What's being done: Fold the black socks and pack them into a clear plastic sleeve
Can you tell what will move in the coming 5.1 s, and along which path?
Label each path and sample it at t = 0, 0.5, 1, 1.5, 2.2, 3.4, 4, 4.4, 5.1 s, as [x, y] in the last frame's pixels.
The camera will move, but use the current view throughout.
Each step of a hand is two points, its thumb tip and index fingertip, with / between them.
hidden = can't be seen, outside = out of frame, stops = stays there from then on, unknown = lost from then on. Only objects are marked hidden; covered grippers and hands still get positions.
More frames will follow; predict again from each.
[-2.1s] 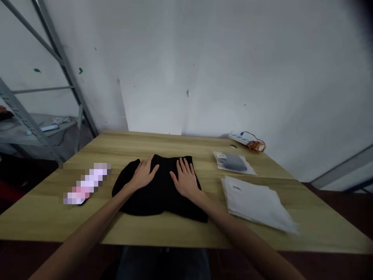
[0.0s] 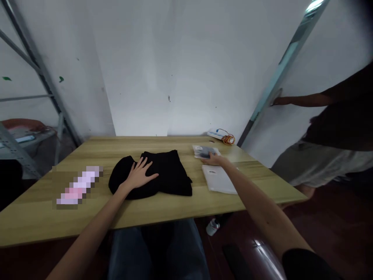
clear plastic sleeve: [206, 152] [200, 150] [166, 151] [161, 163] [167, 160] [157, 156] [158, 161] [160, 156] [177, 151]
left hand: [158, 174]/[153, 162] [153, 167]/[154, 159] [154, 155]/[146, 143] [147, 163]/[152, 152] [150, 166]/[153, 164] [151, 161]/[152, 158] [150, 168]/[155, 159] [149, 160]/[157, 155] [146, 171]/[160, 162]
right hand: [201, 160]/[208, 154] [202, 151]/[200, 152] [178, 143]/[176, 142] [163, 168]/[156, 163] [151, 168]/[149, 168] [170, 155]/[170, 155] [164, 168]/[162, 165] [166, 166]/[166, 160] [186, 152]/[186, 153]

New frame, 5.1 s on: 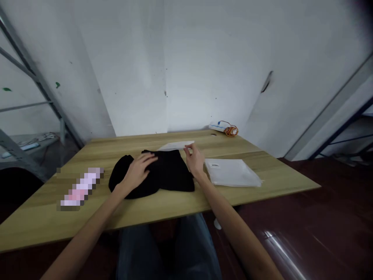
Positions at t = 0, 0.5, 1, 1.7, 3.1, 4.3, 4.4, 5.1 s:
clear plastic sleeve: [176, 146] [163, 152] [161, 153] [168, 155] [230, 169] stops
left hand: [145, 169]/[158, 159] [166, 161]/[168, 158] [164, 161]/[167, 160] [152, 158]/[153, 158] [153, 161]/[156, 157] [138, 164]/[135, 159] [141, 166]/[136, 158] [121, 162]/[118, 160]
right hand: [185, 147]/[185, 147] [170, 159]/[165, 156] [172, 160]/[164, 160] [180, 158]/[182, 146] [220, 178]/[226, 169] [177, 161]/[177, 156] [177, 162]/[178, 157] [179, 160]/[180, 155]

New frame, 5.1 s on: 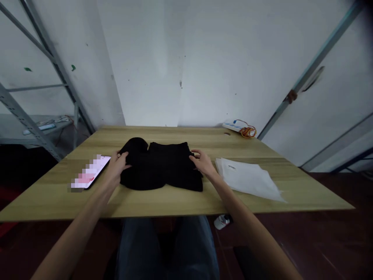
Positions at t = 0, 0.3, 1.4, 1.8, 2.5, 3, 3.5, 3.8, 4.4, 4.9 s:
left hand: [129, 152]/[127, 150] [129, 155]/[126, 146] [138, 167]/[134, 166] [136, 184]/[139, 176] [128, 167]/[132, 161] [137, 152]/[137, 152] [150, 153]/[152, 148] [153, 151]/[153, 152] [154, 148]/[153, 142] [159, 155]/[159, 144]
right hand: [189, 157]/[190, 152] [190, 156]/[190, 151] [196, 160]/[193, 157] [195, 186]/[190, 182] [198, 181]/[193, 177] [191, 167]/[188, 164] [191, 152]/[189, 154] [190, 142]/[188, 145] [168, 153]/[172, 146] [171, 151]/[171, 141]

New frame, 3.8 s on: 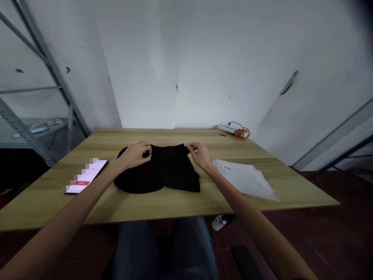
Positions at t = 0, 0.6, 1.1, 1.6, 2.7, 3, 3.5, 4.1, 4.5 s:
left hand: [151, 153]/[150, 153] [151, 149]/[150, 144] [156, 157]/[156, 145] [159, 170]/[152, 155] [160, 173]/[152, 156] [159, 178]/[151, 160] [160, 167]/[152, 152] [153, 166]/[148, 154] [146, 153]/[144, 144]
right hand: [187, 143]/[186, 146] [166, 154]/[170, 147] [169, 152]/[169, 143] [164, 172]/[168, 159] [164, 175]/[168, 160] [164, 183]/[169, 165] unknown

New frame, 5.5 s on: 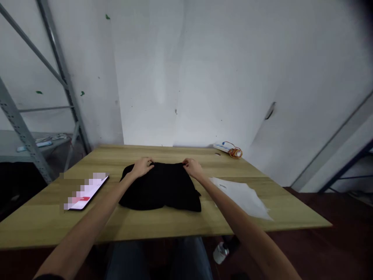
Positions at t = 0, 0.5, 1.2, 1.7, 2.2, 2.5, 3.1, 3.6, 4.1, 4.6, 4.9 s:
left hand: [153, 164]/[154, 162] [143, 183]/[151, 180] [126, 177]/[135, 175] [124, 194]/[125, 194] [131, 174]/[128, 175] [128, 181]/[123, 179] [130, 167]/[129, 164] [164, 165]/[165, 163] [157, 161]/[158, 162] [153, 174]/[149, 178] [153, 171]/[149, 175]
right hand: [186, 165]/[183, 162] [194, 187]/[186, 187] [190, 202]/[185, 198] [197, 205]/[193, 202] [192, 179]/[190, 177] [169, 185]/[166, 174] [132, 194]/[150, 175] [143, 197]/[158, 180] [160, 186]/[167, 172] [154, 190]/[162, 178] [148, 195]/[156, 179]

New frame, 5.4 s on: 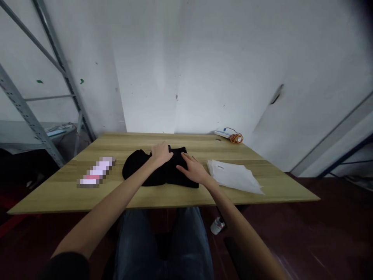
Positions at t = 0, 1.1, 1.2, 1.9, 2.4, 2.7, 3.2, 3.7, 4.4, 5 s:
clear plastic sleeve: [234, 176] [234, 176] [234, 175] [176, 156] [170, 157] [163, 158] [167, 156] [169, 154] [163, 151] [163, 146]
left hand: [172, 153]/[169, 150] [168, 171]/[170, 169] [168, 171]/[171, 169] [167, 163]/[171, 157] [156, 166]/[157, 167] [147, 165]/[147, 167] [163, 166]/[160, 164] [161, 161]/[161, 163] [154, 149]/[155, 150] [152, 151]/[157, 149]
right hand: [177, 166]/[180, 153] [208, 175]/[208, 166] [218, 182]/[218, 175] [174, 163]/[170, 160] [168, 166]/[164, 165] [184, 161]/[180, 161] [187, 156]/[183, 156] [182, 158]/[176, 155] [157, 160]/[157, 160] [176, 163]/[178, 157]

